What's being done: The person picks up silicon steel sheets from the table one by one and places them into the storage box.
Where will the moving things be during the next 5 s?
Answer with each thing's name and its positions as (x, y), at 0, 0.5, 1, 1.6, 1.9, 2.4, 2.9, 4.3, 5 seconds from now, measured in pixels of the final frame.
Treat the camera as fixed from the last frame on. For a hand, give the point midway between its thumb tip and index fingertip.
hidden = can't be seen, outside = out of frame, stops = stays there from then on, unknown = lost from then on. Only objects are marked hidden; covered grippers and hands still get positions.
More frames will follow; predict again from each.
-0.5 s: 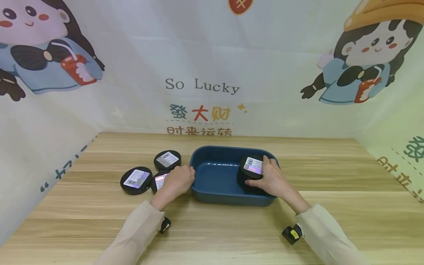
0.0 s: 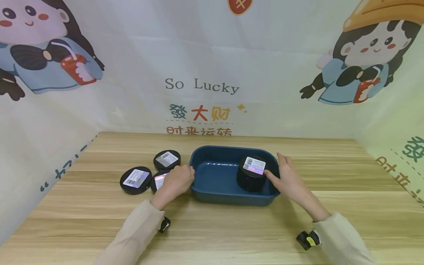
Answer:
black round disc with label: (136, 180) (136, 180) (136, 180) (136, 180) (136, 180) (136, 180) (138, 179) (137, 178) (138, 170)
left hand: (187, 169) (187, 169) (187, 169) (187, 168) (184, 164) (160, 162) (140, 175) (137, 180) (138, 170)
right hand: (263, 160) (266, 172) stops

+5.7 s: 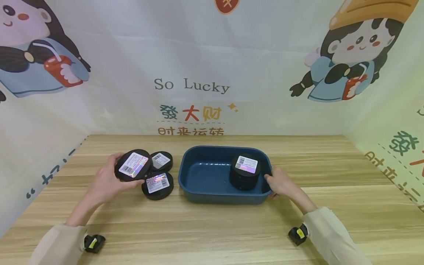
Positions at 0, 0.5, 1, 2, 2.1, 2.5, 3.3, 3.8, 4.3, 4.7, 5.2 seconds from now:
black round disc with label: (134, 166) (145, 164) (158, 164) (189, 159) (192, 159) (200, 162) (209, 168) (211, 172) (210, 173) stops
left hand: (134, 164) (146, 163) (158, 163) (186, 158) (189, 158) (196, 160) (204, 165) (205, 168) (205, 169) (201, 175) (202, 174)

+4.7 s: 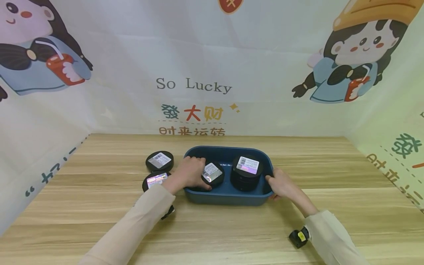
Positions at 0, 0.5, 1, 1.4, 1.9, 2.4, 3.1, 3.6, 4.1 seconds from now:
left hand: (202, 175) (203, 175) (208, 168) (200, 160) (177, 154) (160, 167) (151, 183) (150, 189) (152, 190)

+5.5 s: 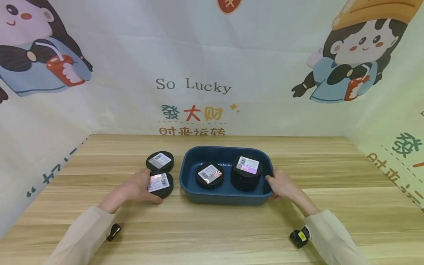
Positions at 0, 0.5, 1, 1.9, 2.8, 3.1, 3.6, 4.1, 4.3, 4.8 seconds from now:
black round disc with label: (158, 184) (158, 180) (156, 173) (155, 162) (165, 162) (170, 161) (184, 162) (197, 165) (200, 165) (205, 167)
left hand: (157, 184) (155, 178) (153, 172) (154, 161) (165, 161) (170, 160) (181, 161) (191, 162) (195, 163) (200, 164)

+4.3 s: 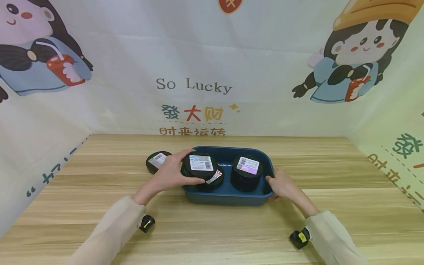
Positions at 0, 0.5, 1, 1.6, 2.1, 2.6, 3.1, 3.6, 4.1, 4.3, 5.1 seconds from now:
black round disc with label: (200, 165) (205, 167) (208, 169) (210, 169) stops
left hand: (195, 163) (200, 165) (202, 165) (205, 165) (205, 165) (205, 169) (206, 171) (206, 170) (205, 170) (206, 168) (193, 152)

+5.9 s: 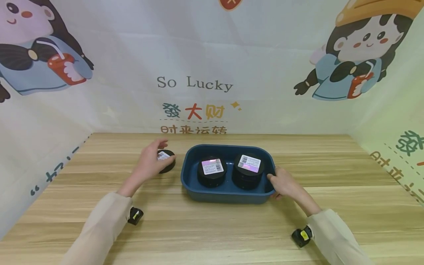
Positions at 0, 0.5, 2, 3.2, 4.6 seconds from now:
black round disc with label: (164, 160) (164, 160) (163, 160) (157, 155) (170, 144)
left hand: (169, 147) (155, 151) (160, 164) (154, 155) (169, 143)

